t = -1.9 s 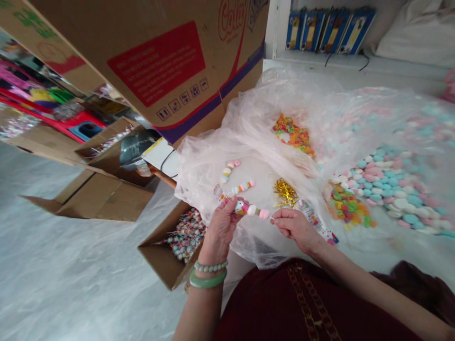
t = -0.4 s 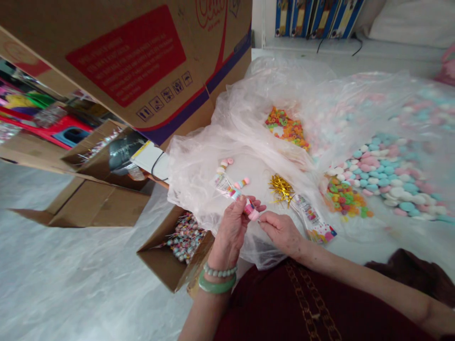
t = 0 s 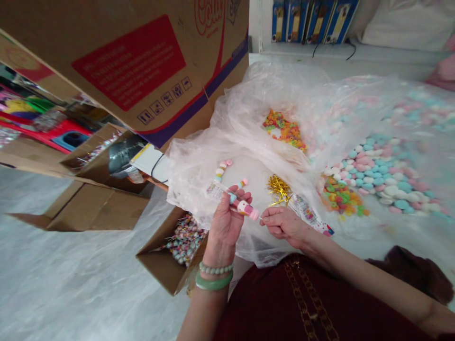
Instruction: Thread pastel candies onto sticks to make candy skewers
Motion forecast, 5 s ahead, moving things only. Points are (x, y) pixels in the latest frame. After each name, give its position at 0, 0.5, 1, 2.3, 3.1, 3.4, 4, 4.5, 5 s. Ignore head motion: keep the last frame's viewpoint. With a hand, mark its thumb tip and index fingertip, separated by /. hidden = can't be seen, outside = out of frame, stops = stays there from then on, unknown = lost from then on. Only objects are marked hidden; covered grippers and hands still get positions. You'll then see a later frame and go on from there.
pastel candy skewer: (242, 206) (238, 205) (244, 203) (261, 209) (227, 194) (229, 190) (252, 195) (251, 194) (266, 195)
printed clear candy wrapper: (237, 203) (237, 204) (245, 203) (260, 206) (227, 194) (229, 190) (252, 195) (251, 194) (267, 193)
gold twist tie: hidden hidden hidden hidden hidden (261, 195) (261, 207) (261, 218) (258, 206)
left hand: (227, 190)/(236, 188) (237, 196)/(241, 196) (263, 206)/(262, 208) (267, 222)/(272, 234) (231, 207)/(236, 214) (239, 206)/(242, 212) (255, 211)/(258, 218) (252, 209)/(252, 217) (267, 212)/(265, 220)
right hand: (263, 222)/(263, 224) (264, 221)/(266, 227) (271, 215)/(263, 212) unknown

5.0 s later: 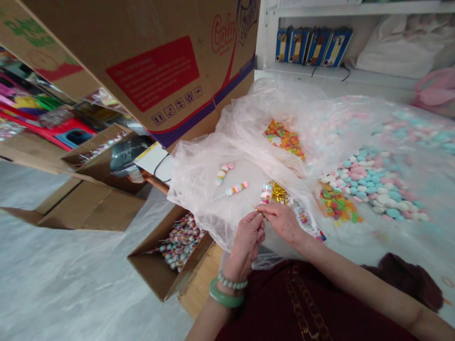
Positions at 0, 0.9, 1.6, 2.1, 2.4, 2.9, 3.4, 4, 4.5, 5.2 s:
pastel candy skewer: (264, 198) (291, 286) (242, 252) hidden hidden hidden hidden hidden hidden hidden
printed clear candy wrapper: (265, 196) (291, 286) (242, 252) hidden hidden hidden hidden hidden hidden hidden
pastel candy skewer: (237, 189) (237, 189) (237, 189) (237, 189) (237, 189) (237, 189) (237, 189) (236, 190) (247, 194) (258, 176)
printed clear candy wrapper: hidden hidden hidden hidden (301, 218) (310, 218) (256, 220) (202, 231) (215, 226) hidden
left hand: (265, 213)/(262, 222) (267, 264)/(258, 266) (247, 236)/(261, 242) unknown
right hand: (262, 212)/(253, 212) (270, 259)/(267, 269) (256, 228)/(262, 231) (262, 248)/(261, 254) (312, 224)/(315, 222) (337, 221)/(332, 222) (264, 217)/(265, 226) (222, 205)/(224, 210) (257, 203)/(260, 206) (273, 188)/(272, 192)

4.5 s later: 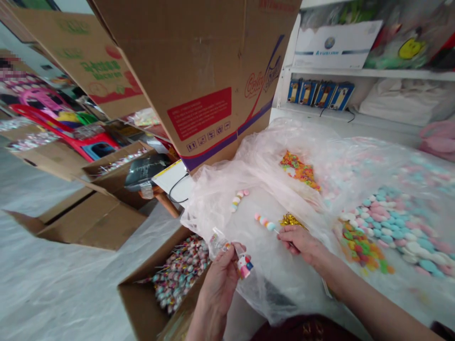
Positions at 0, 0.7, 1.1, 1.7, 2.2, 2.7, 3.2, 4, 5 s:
pastel candy skewer: (267, 224) (278, 205) (282, 203) (279, 216) (279, 232) (277, 234) (277, 237) (278, 221) (282, 213)
printed clear candy wrapper: (235, 258) hidden hidden hidden (258, 240) (260, 238) (266, 242) (269, 242) (273, 234)
pink marshmallow candy: (246, 192) hidden hidden hidden (264, 222) (263, 224) (267, 226) (268, 210) (275, 202)
left hand: (237, 245)/(238, 248) (248, 193)/(248, 192) (248, 192)/(247, 196) unknown
right hand: (278, 235)/(282, 238) (294, 219)/(294, 224) (299, 218)/(299, 223) (300, 230)/(301, 237) (298, 244)/(297, 253) (297, 249)/(297, 257) (293, 247)/(295, 257) (280, 245)/(283, 246) (285, 233)/(289, 241)

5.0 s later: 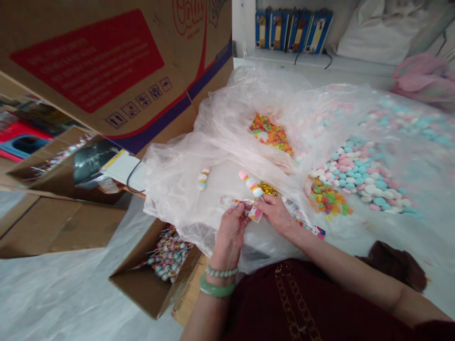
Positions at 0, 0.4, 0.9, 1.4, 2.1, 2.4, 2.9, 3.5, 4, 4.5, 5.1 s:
pastel candy skewer: (251, 185) (247, 188) (258, 191) (253, 205) (249, 212) (247, 209) (241, 207) (236, 202) (232, 196) (226, 208) (241, 217)
printed clear candy wrapper: (242, 207) (243, 209) (224, 202) (219, 200) (224, 201) (226, 201) (232, 201) (234, 200) (233, 197) (227, 208) (241, 217)
pink marshmallow candy: (242, 175) (237, 179) (246, 183) (240, 198) hidden hidden hidden hidden hidden hidden hidden
left hand: (247, 202)/(247, 204) (244, 198)/(245, 203) (221, 201)/(226, 202) (215, 199)/(217, 201) (235, 202)/(234, 198) (242, 203)/(243, 202) (239, 200)/(247, 206) (242, 201)/(246, 200) (254, 206)/(252, 212) (242, 204)/(250, 209) (259, 227)/(263, 232)
right hand: (254, 205)/(259, 210) (250, 205)/(257, 213) (270, 206)/(270, 214) (271, 217)/(269, 224) (264, 224)/(270, 234) (265, 221)/(266, 230) (255, 221)/(258, 229) (250, 215)/(254, 221) (254, 213)/(243, 207) (251, 228)/(243, 223) (261, 224)/(262, 228)

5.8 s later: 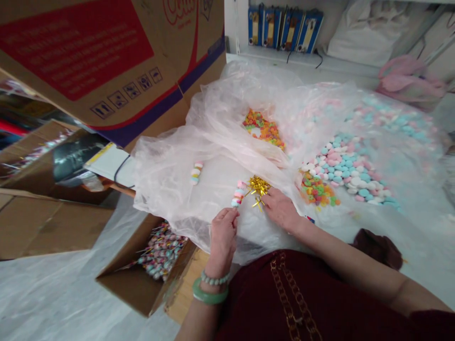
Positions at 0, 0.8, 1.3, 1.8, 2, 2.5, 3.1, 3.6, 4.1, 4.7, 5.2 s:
pastel candy skewer: (238, 195) (239, 194) (246, 192) (243, 192) (246, 193) (275, 266) (237, 232) (183, 260) hidden hidden hidden
printed clear candy wrapper: (238, 195) (239, 194) (246, 192) (243, 192) (246, 193) (275, 266) (237, 232) (183, 260) hidden hidden hidden
printed clear candy wrapper: hidden hidden hidden hidden hidden hidden hidden (295, 217) (294, 208) (314, 189) (209, 217)
gold twist tie: hidden hidden hidden (237, 204) (238, 206) hidden hidden (196, 250) hidden hidden hidden
left hand: (236, 208)/(237, 216) (239, 206)/(240, 212) (247, 206)/(245, 214) (244, 205)/(245, 214) (245, 206)/(244, 218) (254, 250)/(249, 250) (232, 206)/(248, 221) (190, 261)/(189, 249) (169, 232)/(173, 223) (279, 219)/(280, 225) (217, 210)/(218, 212)
right hand: (267, 202)/(265, 207) (266, 188)/(263, 191) (250, 202)/(249, 209) (248, 207)/(246, 212) (247, 209)/(247, 206) (259, 244)/(259, 245) (242, 214)/(248, 218) (251, 236)/(248, 244) (307, 215)/(307, 215) (318, 200)/(318, 206) (223, 199)/(226, 208)

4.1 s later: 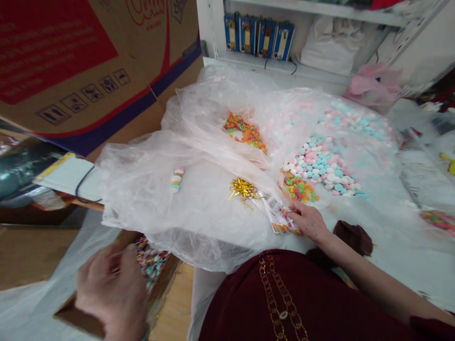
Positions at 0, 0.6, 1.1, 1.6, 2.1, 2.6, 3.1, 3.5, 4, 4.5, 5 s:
pastel candy skewer: (176, 180) (176, 180) (176, 180) (173, 185) (178, 183) (222, 196) (231, 200) (234, 198) (228, 204) (228, 203) (224, 208)
printed clear candy wrapper: (278, 208) (293, 188) (188, 226) (141, 250) (152, 240) (180, 208) (190, 199) (186, 200) (194, 200) (195, 199) (201, 199)
left hand: (144, 249)/(148, 238) (263, 220)/(264, 226) (197, 218)/(199, 220) (150, 232)/(152, 242) (154, 231)/(158, 233) (177, 207)/(177, 205) (188, 199)/(188, 198) (186, 201)/(185, 200) (192, 199)/(193, 198) (193, 199)/(195, 199) (204, 198)/(208, 199)
right hand: (290, 214)/(290, 214) (298, 198)/(299, 204) (205, 206)/(209, 215) (170, 207)/(172, 207) (187, 202)/(182, 201) (247, 211)/(249, 214) (260, 212)/(259, 217) (263, 211)/(257, 213) (260, 215)/(253, 216) (253, 215)/(253, 218) (248, 221)/(249, 229)

